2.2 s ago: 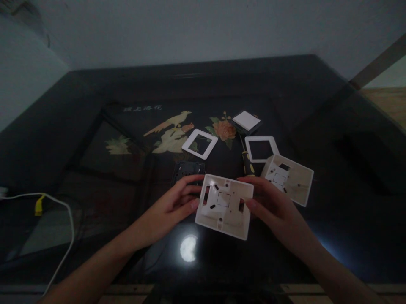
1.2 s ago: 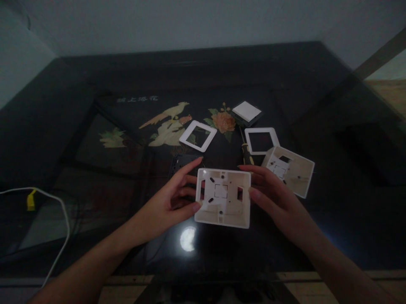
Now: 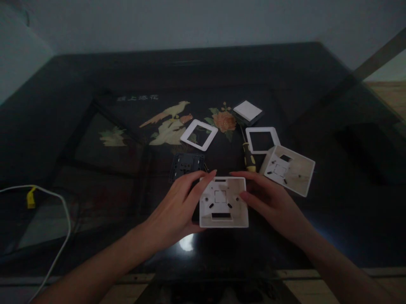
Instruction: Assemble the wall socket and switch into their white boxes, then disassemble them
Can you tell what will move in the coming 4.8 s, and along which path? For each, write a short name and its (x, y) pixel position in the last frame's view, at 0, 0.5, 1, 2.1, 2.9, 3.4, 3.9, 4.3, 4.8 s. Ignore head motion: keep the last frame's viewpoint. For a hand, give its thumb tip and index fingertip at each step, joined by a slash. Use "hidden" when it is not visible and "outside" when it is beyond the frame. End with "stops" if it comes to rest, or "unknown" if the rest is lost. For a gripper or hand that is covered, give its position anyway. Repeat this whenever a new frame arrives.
white square mounting box: (223, 202) (223, 200) (224, 200) (223, 203) (224, 202) (225, 208) (224, 221) (222, 220) (220, 207)
dark socket module with white face: (188, 167) (188, 167) (188, 167) (184, 171) (182, 169) stops
left hand: (207, 219)/(215, 172) (210, 219)/(218, 175) (216, 230)/(215, 176) (188, 185)/(191, 158) (185, 183)/(185, 155) (186, 183)/(186, 156) (187, 184)/(186, 156) (188, 184)/(186, 156) (185, 185)/(184, 152)
right hand: (238, 192)/(231, 177) (235, 197)/(228, 171) (239, 194)/(227, 177) (237, 196)/(227, 180) (239, 196)/(227, 181) (241, 200)/(227, 185) (243, 209)/(224, 195) (240, 210)/(222, 196) (237, 199)/(226, 185)

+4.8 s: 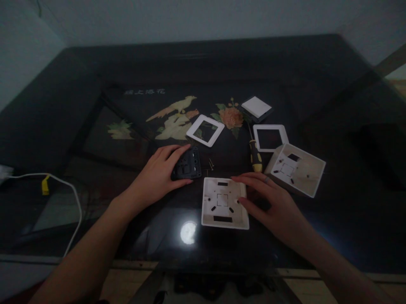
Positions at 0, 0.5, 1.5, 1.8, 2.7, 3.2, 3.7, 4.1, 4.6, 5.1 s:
dark socket module with white face: (186, 164) (187, 166) (187, 166) (184, 171) (207, 259) (243, 200) (226, 204) (225, 205) stops
left hand: (189, 180)/(189, 146) (186, 181)/(187, 148) (159, 154)/(204, 156) (141, 158)/(206, 162) (191, 216)/(230, 228) (195, 175)/(208, 173) (199, 184)/(210, 169) (209, 227)/(217, 175) (206, 226)/(217, 178) (206, 230)/(217, 178)
right hand: (242, 196)/(230, 182) (240, 197)/(228, 184) (251, 183)/(241, 174) (255, 186)/(244, 176) (232, 269)/(223, 249) (251, 229)/(261, 192) (241, 224)/(238, 201) (238, 224)/(237, 203) (237, 225)/(235, 204) (241, 230)/(235, 202)

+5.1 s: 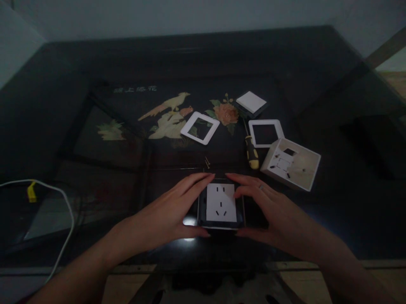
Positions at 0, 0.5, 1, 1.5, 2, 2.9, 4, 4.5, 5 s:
small metal screw: (204, 171) (204, 171) (204, 171) (204, 171) (195, 176) (189, 166) (238, 199) (243, 205) (242, 205)
left hand: (204, 230)/(214, 177) (205, 227)/(214, 179) (206, 228)/(215, 180) (188, 172)/(203, 169) (189, 175)/(194, 176) (181, 165)/(184, 165) (236, 196)/(235, 198) (242, 201)/(242, 202) (242, 201)/(242, 205)
right hand: (240, 228)/(233, 201) (247, 207)/(248, 183) (242, 214)/(237, 187) (253, 188)/(247, 180) (255, 183)/(245, 178) (258, 183)/(248, 180) (241, 224)/(232, 182) (238, 226)/(229, 183) (238, 228)/(229, 183)

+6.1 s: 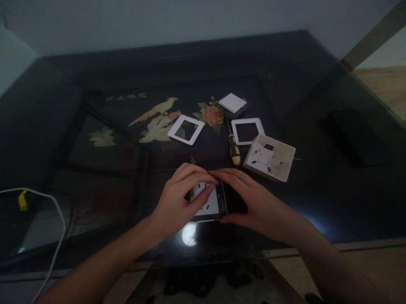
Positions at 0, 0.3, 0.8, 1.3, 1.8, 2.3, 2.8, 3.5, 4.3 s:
white square mounting box: (206, 199) (204, 199) (205, 200) (203, 192) stops
dark socket module with white face: (205, 198) (203, 198) (205, 198) (203, 190) stops
yellow and black screwdriver: (233, 146) (233, 146) (229, 142) (226, 145) (282, 152) (270, 156) (267, 166) (226, 170) (218, 167)
small metal screw: (221, 197) (221, 197) (221, 197) (221, 197) (221, 197) (216, 186) stops
left hand: (208, 185)/(215, 184) (199, 204)/(204, 179) (204, 225)/(205, 179) (201, 211)/(198, 167) (200, 206)/(200, 169) (202, 209)/(200, 170) (202, 210)/(200, 170) (202, 208)/(201, 171) (200, 208)/(200, 171)
right hand: (222, 218)/(210, 176) (220, 220)/(209, 179) (229, 157)/(227, 152) (229, 155)/(220, 143) (285, 142)/(288, 137) (266, 153)/(269, 143) (254, 171)/(253, 156) (208, 180)/(203, 172) (218, 187)/(178, 148)

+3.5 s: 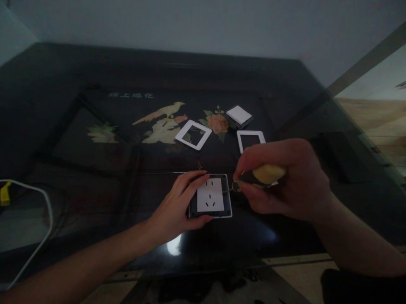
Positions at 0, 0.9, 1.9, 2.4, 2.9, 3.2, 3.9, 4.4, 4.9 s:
yellow and black screwdriver: (257, 177) (262, 174) (260, 175) (269, 183) (265, 191) (267, 191) (266, 187) (273, 197) (261, 176)
right hand: (234, 185)/(235, 178) (252, 192)/(224, 154) (248, 191)/(235, 164) (272, 204)/(253, 181) (272, 181)/(260, 203) (274, 199)/(242, 192) (263, 191)/(249, 189) (270, 206)/(245, 209) (250, 195)/(226, 155)

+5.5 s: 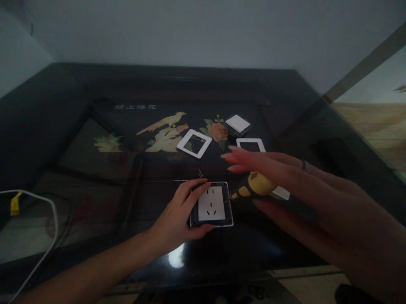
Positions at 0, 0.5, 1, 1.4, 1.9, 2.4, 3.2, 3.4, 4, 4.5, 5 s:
yellow and black screwdriver: (252, 185) (251, 184) (253, 186) (259, 197) (256, 192) (257, 191) (251, 181) (253, 182) (250, 187) (251, 182) (249, 183)
right hand: (260, 197)/(226, 157) (258, 198)/(230, 167) (250, 204)/(232, 171) (241, 196)/(247, 184) (244, 188)/(241, 184) (240, 196)/(241, 183) (250, 200)/(228, 160) (253, 190)/(227, 160) (247, 191)/(233, 175) (253, 189)/(227, 155) (248, 184)/(224, 151)

